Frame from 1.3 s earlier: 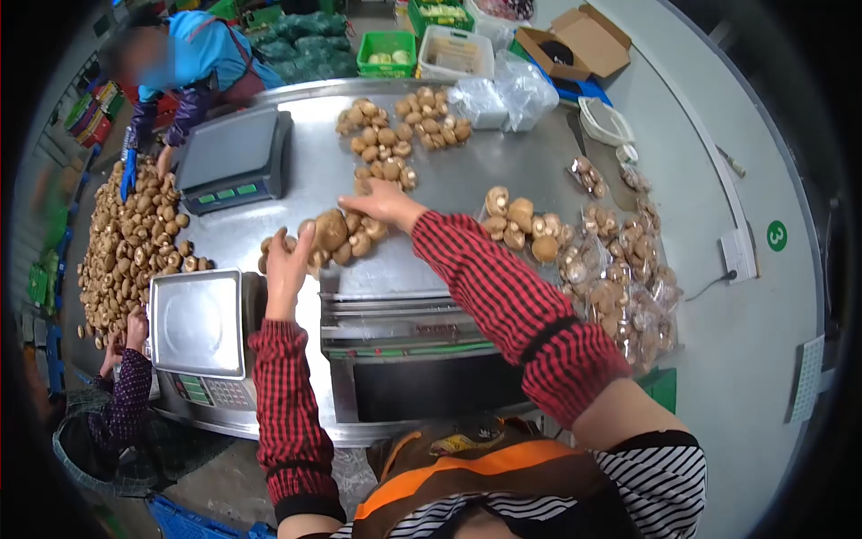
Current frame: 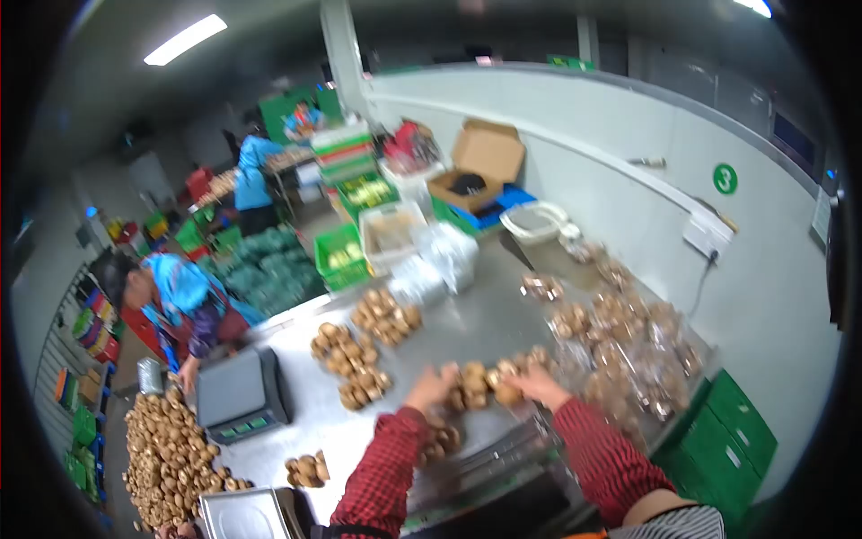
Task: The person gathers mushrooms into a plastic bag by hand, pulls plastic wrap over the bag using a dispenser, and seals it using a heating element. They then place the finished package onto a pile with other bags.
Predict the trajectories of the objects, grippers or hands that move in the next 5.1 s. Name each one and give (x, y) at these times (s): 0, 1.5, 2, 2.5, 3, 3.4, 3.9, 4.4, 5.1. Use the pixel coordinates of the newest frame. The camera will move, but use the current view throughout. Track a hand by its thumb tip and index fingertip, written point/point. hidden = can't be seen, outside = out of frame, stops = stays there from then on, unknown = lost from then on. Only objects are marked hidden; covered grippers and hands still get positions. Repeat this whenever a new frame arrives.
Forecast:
clear tray of brown mushrooms: (438, 439) (438, 439) (417, 441) (433, 430) (438, 433) (438, 433) (438, 433) (444, 447) (444, 440)
clear tray of brown mushrooms: (485, 384) (451, 362) stops
left hand: (456, 364)/(428, 365) (382, 353)/(373, 343) (360, 453)/(355, 451) (394, 432)/(383, 430) (355, 488)/(353, 493) (391, 495)/(388, 505) (337, 412)/(355, 413) (426, 475)/(403, 438) (389, 457)/(393, 469)
right hand: (501, 378)/(520, 362) (483, 328)/(484, 331) (435, 424)/(443, 408) (447, 407)/(454, 394) (512, 422)/(521, 420) (507, 445)/(516, 452) (482, 348)/(466, 360) (447, 400)/(457, 411) (481, 409)/(487, 409)

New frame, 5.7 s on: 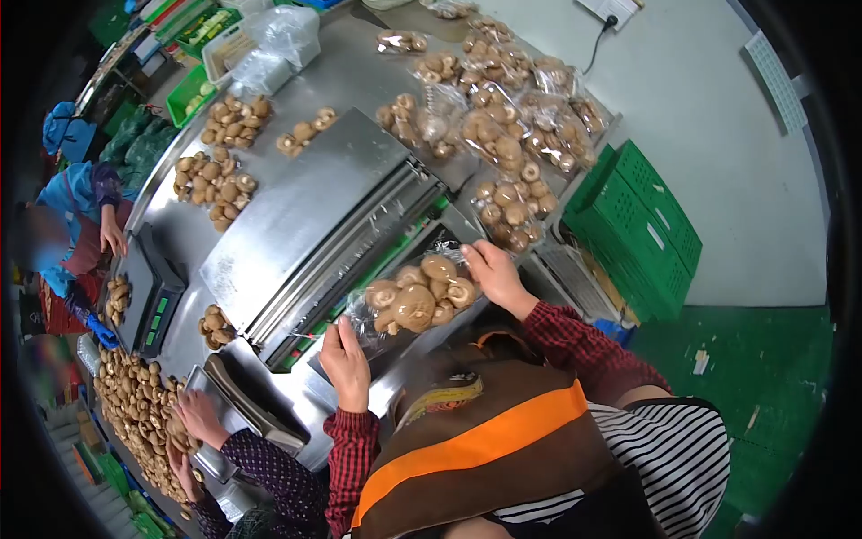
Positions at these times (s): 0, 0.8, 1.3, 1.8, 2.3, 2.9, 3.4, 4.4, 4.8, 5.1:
clear tray of brown mushrooms: (418, 295) (455, 368) (487, 67) (400, 15) stops
clear tray of brown mushrooms: (194, 449) (194, 449) (194, 449) (246, 265) (277, 222) (277, 222) (291, 226) (292, 233) (376, 302) (428, 317)
left hand: (342, 318)/(346, 338) (424, 339)/(474, 348) (295, 306)/(289, 293) (207, 269)/(208, 263) (257, 313)/(255, 323) (167, 276)/(180, 253) (256, 227)/(252, 237) (266, 286)/(271, 286) (331, 339)/(341, 347) (365, 333)/(372, 347)
right hand: (466, 249)/(471, 261) (493, 305)/(469, 298) (484, 91)/(456, 101) (243, 257)/(240, 223) (379, 181)/(397, 176) (306, 93)/(297, 116) (293, 161)/(306, 169) (332, 166)/(341, 172) (431, 248)/(438, 260) (486, 269)/(494, 273)

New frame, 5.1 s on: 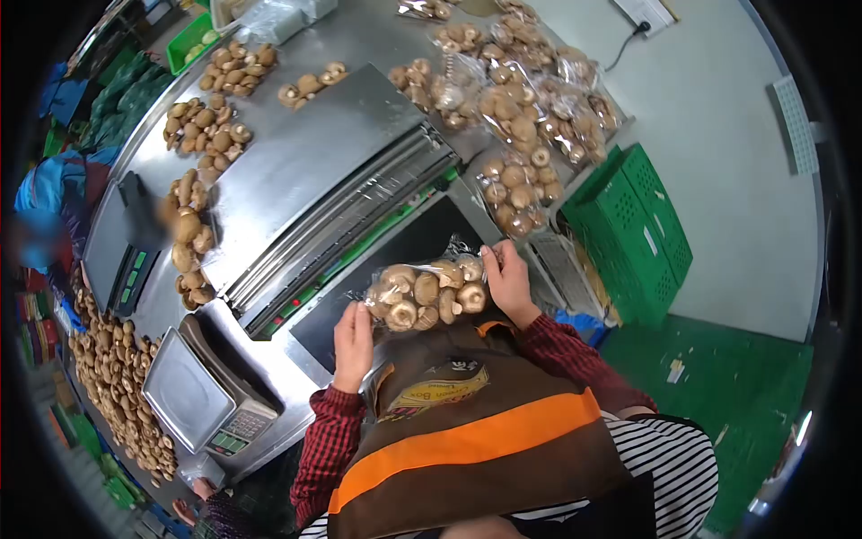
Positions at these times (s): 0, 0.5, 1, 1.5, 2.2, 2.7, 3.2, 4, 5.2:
clear tray of brown mushrooms: (426, 294) (477, 319) (461, 386) (440, 335) (371, 268) (357, 306) (366, 302) (384, 315) (385, 306)
left hand: (357, 305)/(363, 320) (464, 299)/(458, 307) (475, 371)/(495, 339) (392, 314)/(426, 292) (332, 287)/(334, 260) (298, 310)/(313, 287) (344, 299)/(326, 278) (389, 328)/(371, 300) (401, 339)/(362, 293)
right hand: (491, 249)/(497, 255) (499, 274)/(495, 271) (473, 283)/(462, 278) (388, 338)/(372, 319) (375, 243)/(362, 238) (371, 297)/(362, 283) (374, 289)/(371, 286) (389, 292)/(377, 291) (381, 243)/(382, 248)

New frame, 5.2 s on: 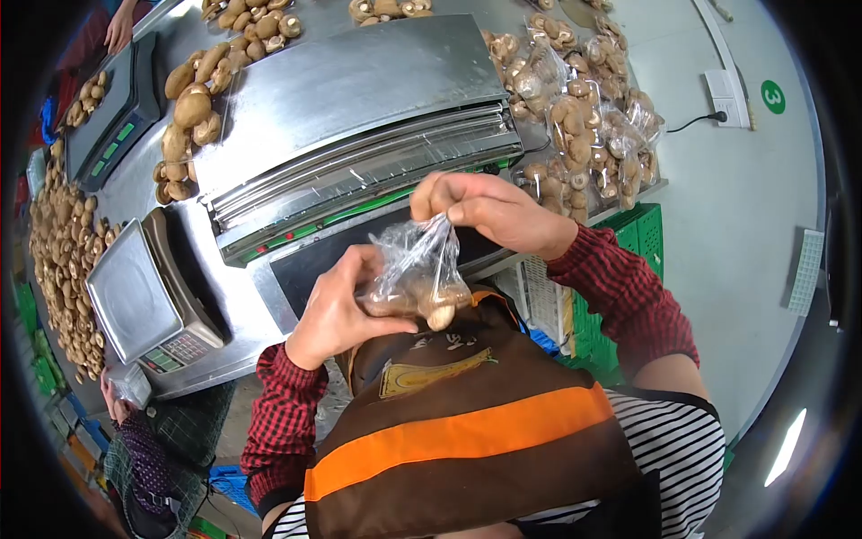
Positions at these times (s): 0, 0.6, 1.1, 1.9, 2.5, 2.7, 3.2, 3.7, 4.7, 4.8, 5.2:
clear tray of brown mushrooms: (414, 287) (402, 268) (370, 305) (375, 310) (379, 301) (379, 305) (374, 316) (371, 324) (345, 335) (336, 313) (373, 192)
left hand: (413, 325)/(387, 260) (395, 269)/(394, 236) (374, 282)/(378, 248) (355, 287)/(362, 247) (349, 280)/(356, 246) (347, 282)/(359, 247) (368, 287)/(364, 256) (360, 315)/(360, 280) (284, 290)/(328, 296) (280, 254)/(316, 270) (326, 152)/(359, 152)
right hand: (442, 218)/(438, 223) (438, 175)/(425, 174) (436, 199)/(427, 212) (412, 253)/(412, 254) (401, 209)/(414, 214) (396, 221)/(406, 231) (375, 266)/(385, 252) (367, 214)/(393, 210) (354, 335)/(346, 335) (357, 306)/(345, 306) (435, 223)/(416, 208)

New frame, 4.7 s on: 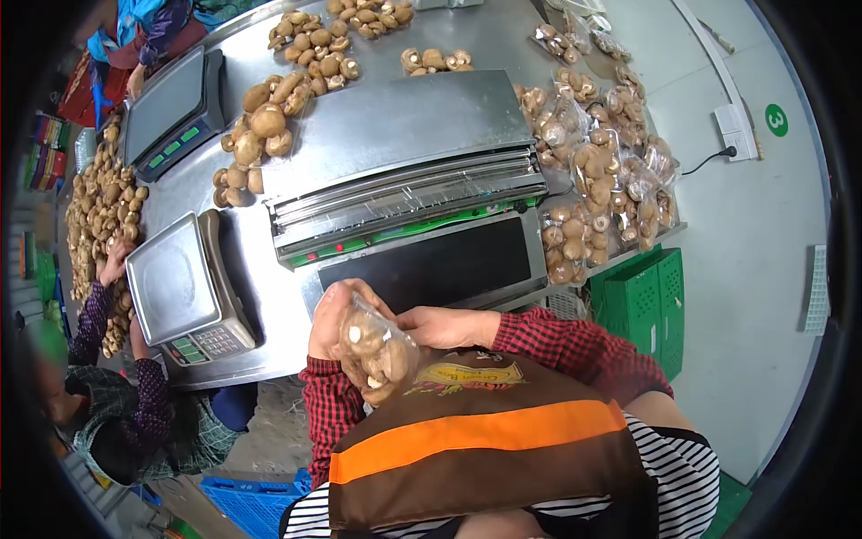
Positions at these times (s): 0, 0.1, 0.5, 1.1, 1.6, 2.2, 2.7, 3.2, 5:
clear tray of brown mushrooms: (376, 350) (370, 330) (413, 225) (562, 63) (498, 42) stops
clear tray of brown mushrooms: (261, 128) (261, 128) (261, 128) (261, 128) (268, 123) (399, 126) (397, 126) (397, 126) (468, 295)
left hand: (339, 278)/(374, 293) (337, 251)/(366, 271) (386, 173)/(411, 179) (334, 174)/(339, 172) (295, 124)/(244, 116) (399, 150)/(354, 89) (342, 199)/(325, 217) (277, 80)/(297, 77) (449, 250)/(436, 263)
right hand: (390, 336)/(382, 338) (397, 308)/(385, 310) (471, 239)/(455, 229) (541, 63)/(517, 75) (259, 104)/(256, 86) (441, 81)/(425, 79) (488, 175)/(502, 180) (483, 16)/(457, 23) (533, 284)/(525, 289)

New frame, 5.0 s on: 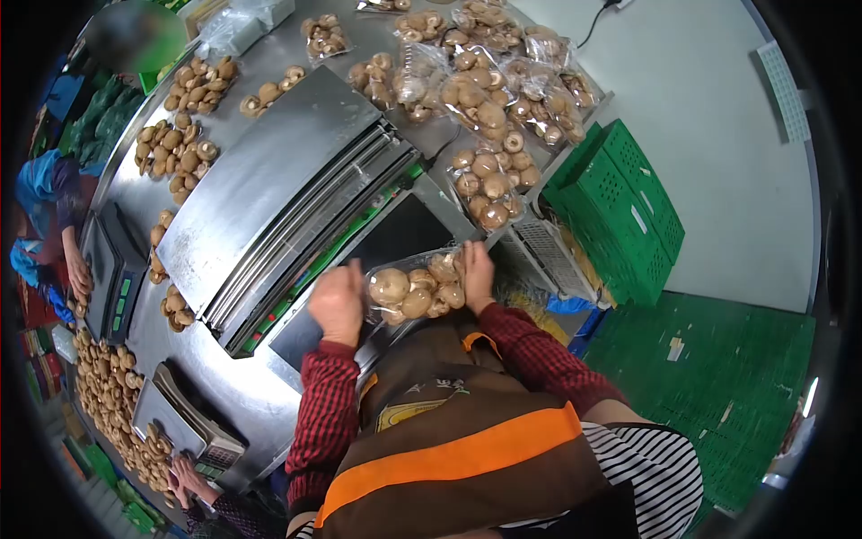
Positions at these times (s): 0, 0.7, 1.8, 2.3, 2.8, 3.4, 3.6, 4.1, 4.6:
clear tray of brown mushrooms: (272, 90) (272, 90) (215, 97) (240, 185) (240, 185) (238, 194) (242, 196) (318, 276) (409, 290)
clear tray of brown mushrooms: (416, 287) (409, 279) outside outside outside outside outside outside hidden
left hand: (355, 268)/(351, 286) (372, 267)/(390, 254) (207, 133)/(184, 111) (231, 297)/(223, 312) (113, 237)/(128, 212) (236, 230)/(198, 204) (215, 245)/(216, 243) (258, 307)/(269, 328) (357, 272)/(349, 286)
right hand: (468, 245)/(465, 252) (412, 212)/(393, 191) (249, 72)/(262, 62) (355, 166)/(375, 157) (282, 14)/(270, 40) (271, 124)/(296, 129) (297, 143)/(306, 138) (384, 219)/(383, 240) (460, 251)/(456, 255)

